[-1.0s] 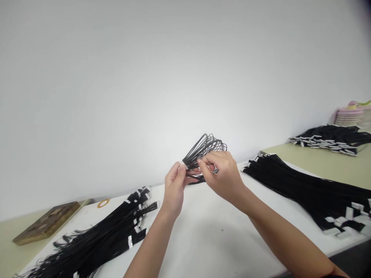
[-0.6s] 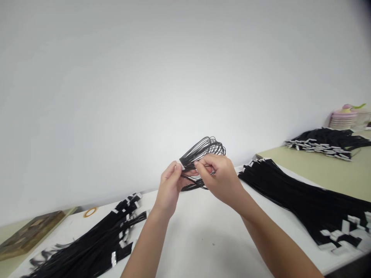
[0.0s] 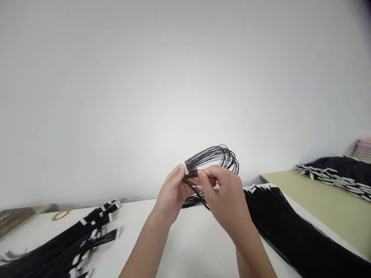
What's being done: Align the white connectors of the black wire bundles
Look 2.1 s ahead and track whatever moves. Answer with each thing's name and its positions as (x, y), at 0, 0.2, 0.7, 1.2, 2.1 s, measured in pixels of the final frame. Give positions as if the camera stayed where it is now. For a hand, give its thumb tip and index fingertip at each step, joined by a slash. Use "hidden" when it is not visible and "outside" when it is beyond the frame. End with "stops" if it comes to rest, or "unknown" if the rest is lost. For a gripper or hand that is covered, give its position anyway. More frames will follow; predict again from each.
black wire bundle with white connectors: (213, 158) (212, 160) (204, 163) (198, 167) (196, 182)
left hand: (186, 165)/(195, 172) (188, 166)/(197, 173) (186, 170)/(192, 177) (183, 169)/(188, 180) (188, 186)/(191, 177)
right hand: (201, 172)/(208, 188) (203, 167)/(205, 179) (194, 173)/(197, 181) (197, 175)/(196, 172) (219, 154)/(218, 159)

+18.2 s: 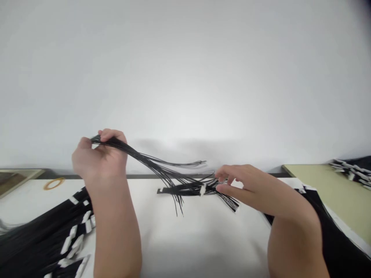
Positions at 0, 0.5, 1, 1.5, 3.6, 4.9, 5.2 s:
black wire bundle with white connectors: (152, 165) (142, 161) (168, 149) (209, 148) (213, 151) (189, 144) (189, 144)
left hand: (93, 139)/(95, 133) (80, 155)/(81, 143) (106, 120)/(117, 118) (139, 122)/(159, 125) (155, 159)/(169, 144) (154, 135)/(153, 128) (152, 135)/(151, 129)
right hand: (220, 187)/(219, 185) (187, 173)/(191, 181) (240, 141)/(239, 146) (303, 130)/(303, 129) (339, 129)/(333, 125) (242, 152)/(269, 112) (238, 151)/(272, 115)

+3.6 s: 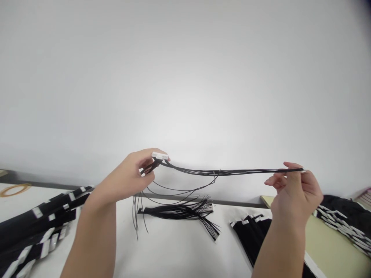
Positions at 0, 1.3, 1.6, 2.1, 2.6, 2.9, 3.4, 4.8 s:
black wire bundle with white connectors: (203, 174) (185, 165) (185, 165) (187, 165) (196, 167) (206, 180) (193, 200) (186, 200)
left hand: (154, 174)/(168, 163) (159, 154)/(159, 149) (158, 154)/(158, 149) (156, 154)/(156, 149) (161, 156)/(161, 152) (168, 160)/(169, 158) (179, 174)/(183, 175) (174, 176)/(191, 156)
right hand: (288, 169)/(285, 165) (224, 177)/(244, 150) (221, 176)/(245, 153) (226, 177)/(247, 153) (249, 168)/(252, 154) (270, 166)/(258, 160) (230, 165)/(222, 160) (202, 174)/(199, 183)

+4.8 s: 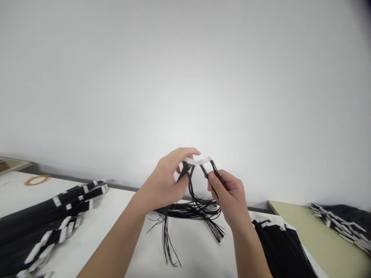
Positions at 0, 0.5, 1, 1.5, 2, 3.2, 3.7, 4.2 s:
black wire bundle with white connectors: (195, 198) (190, 201) (194, 207) (195, 208) (194, 197) (186, 196) (192, 197) (194, 198)
left hand: (183, 174)/(200, 155) (181, 181)/(201, 167) (185, 183)/(213, 175) (185, 184)/(207, 171) (184, 177)/(194, 157) (177, 150)/(183, 149) (173, 148)/(186, 149) (173, 148)/(189, 150)
right hand: (210, 173)/(207, 183) (204, 177)/(204, 190) (208, 179)/(208, 192) (214, 178)/(209, 182) (213, 181)/(220, 180) (186, 194)/(188, 207) (187, 195)/(182, 200) (185, 198)/(182, 194)

